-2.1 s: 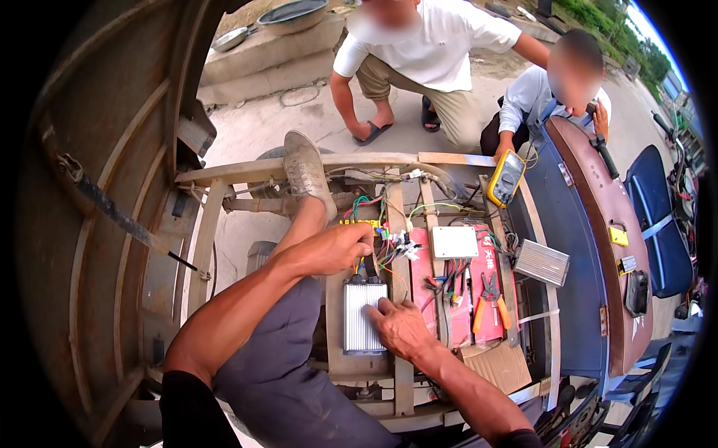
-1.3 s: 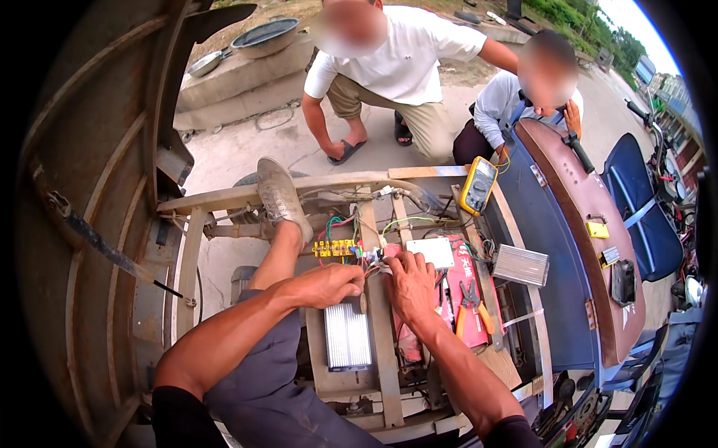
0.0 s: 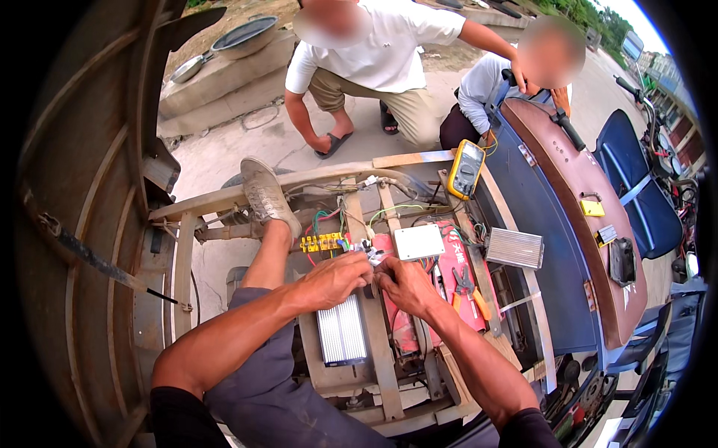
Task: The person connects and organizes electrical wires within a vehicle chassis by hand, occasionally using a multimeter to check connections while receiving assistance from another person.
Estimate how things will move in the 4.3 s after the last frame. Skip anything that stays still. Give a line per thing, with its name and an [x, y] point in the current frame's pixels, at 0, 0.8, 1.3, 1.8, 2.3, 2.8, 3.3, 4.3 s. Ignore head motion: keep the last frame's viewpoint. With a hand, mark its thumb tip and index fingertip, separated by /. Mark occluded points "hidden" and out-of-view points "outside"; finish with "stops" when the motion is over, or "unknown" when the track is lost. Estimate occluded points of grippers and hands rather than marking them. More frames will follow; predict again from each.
roll of black electrical tape: hidden [374, 291] [368, 292] [374, 291] [377, 295] [369, 275] [388, 288] [376, 291]
left hand: [364, 285]/[365, 278] [364, 278]/[361, 278] [363, 281]/[359, 279] [367, 285]/[365, 283] [370, 294]/[364, 284] [372, 286]/[374, 269] [380, 298]/[381, 282] [367, 285]/[369, 280]
right hand: [382, 275]/[383, 275] [377, 277]/[380, 277] [374, 277]/[380, 277] [378, 274]/[387, 276] [377, 278]/[383, 279] [381, 281]/[386, 278] [391, 266]/[399, 274] [380, 282]/[382, 277]

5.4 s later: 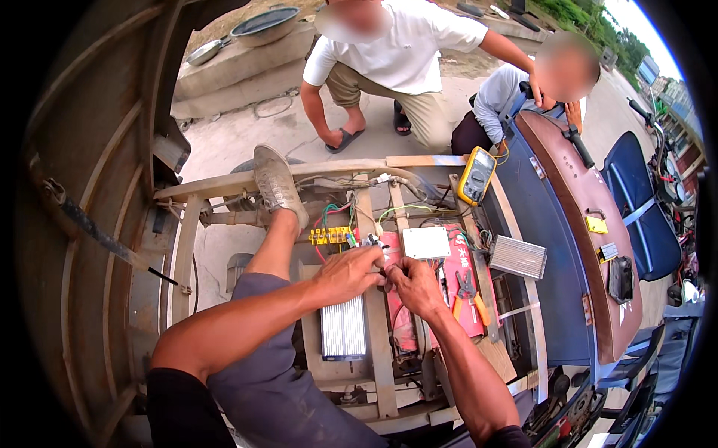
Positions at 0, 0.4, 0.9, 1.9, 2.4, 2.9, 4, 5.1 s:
roll of black electrical tape: [379, 271] [376, 273] [376, 273] [376, 276] [376, 272] [381, 287] [376, 271] [391, 267]
left hand: [381, 284]/[377, 269] [377, 279]/[374, 271] [378, 282]/[378, 271] [379, 290]/[382, 274] [373, 284]/[372, 269] [372, 295]/[378, 283] [361, 265]/[363, 261] [360, 269]/[357, 264]
right hand: [392, 267]/[396, 276] [385, 268]/[390, 279] [384, 278]/[390, 275] [388, 268]/[395, 278] [392, 274]/[398, 278] [392, 267]/[393, 279] [369, 277]/[379, 272] [399, 259]/[392, 267]

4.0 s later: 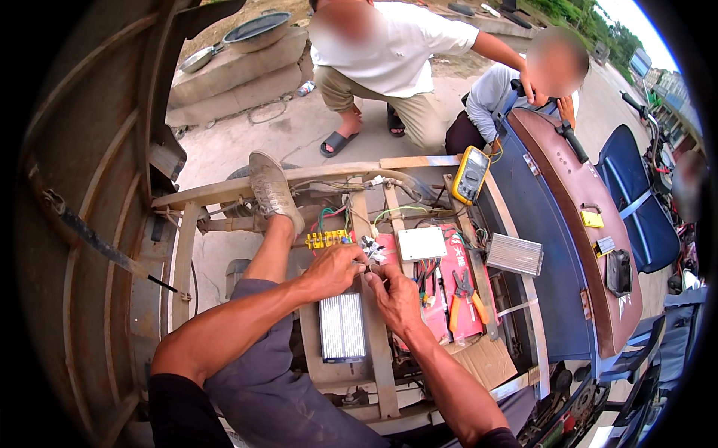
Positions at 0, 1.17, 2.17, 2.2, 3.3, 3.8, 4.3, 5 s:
roll of black electrical tape: [374, 272] [387, 268] [618, 274] stops
left hand: [359, 266]/[361, 262] [358, 270]/[355, 266] [356, 275]/[364, 265] [354, 276]/[363, 266] [364, 284]/[366, 278] [368, 280]/[370, 285] [369, 292]/[365, 288] [369, 294]/[366, 284]
right hand: [367, 278]/[377, 273] [397, 260]/[390, 269] [480, 296]/[488, 274] [450, 299]/[457, 275] [379, 287]/[383, 285] [388, 288]/[388, 285] [382, 290]/[383, 286] [380, 281]/[387, 293]

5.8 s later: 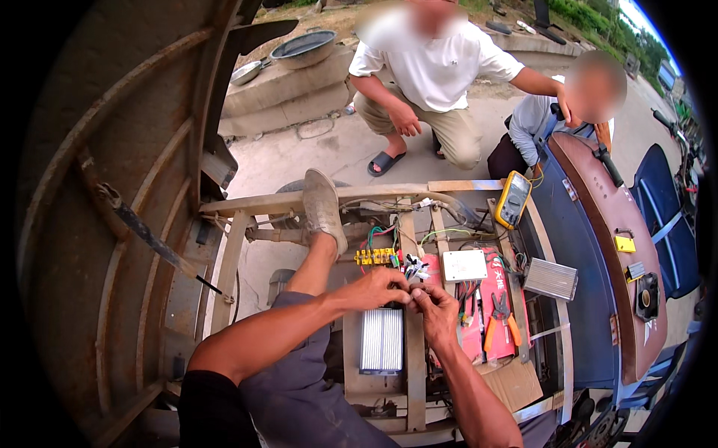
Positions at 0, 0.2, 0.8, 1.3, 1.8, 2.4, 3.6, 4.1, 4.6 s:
left hand: [407, 298]/[407, 292] [382, 252]/[380, 255] [377, 263]/[379, 262] [384, 266]/[386, 269] [372, 256]/[372, 249] [367, 257]/[373, 253] [364, 262]/[361, 252] [357, 258]/[356, 246] [353, 256]/[350, 244]
right hand: [415, 291]/[411, 287] [420, 288]/[416, 284] [398, 283]/[397, 281] [412, 277]/[406, 275] [380, 292]/[382, 290] [376, 274]/[380, 276] [386, 306]/[387, 298] [542, 350]/[545, 344] [617, 219]/[615, 218]

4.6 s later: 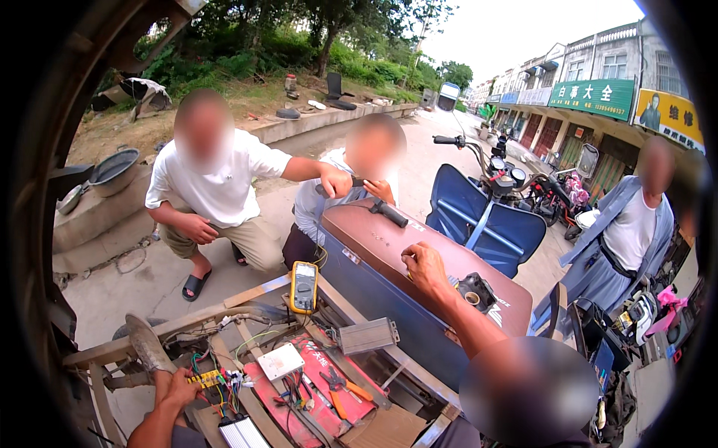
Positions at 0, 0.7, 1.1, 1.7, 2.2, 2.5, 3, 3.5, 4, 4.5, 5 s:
left hand: [197, 385]/[189, 375] [195, 395]/[187, 385] [206, 391]/[201, 382] [215, 387]/[212, 376] stops
right hand: [406, 257]/[405, 256] [377, 231]/[378, 230] [282, 318]/[278, 312] [216, 382]/[212, 377] stops

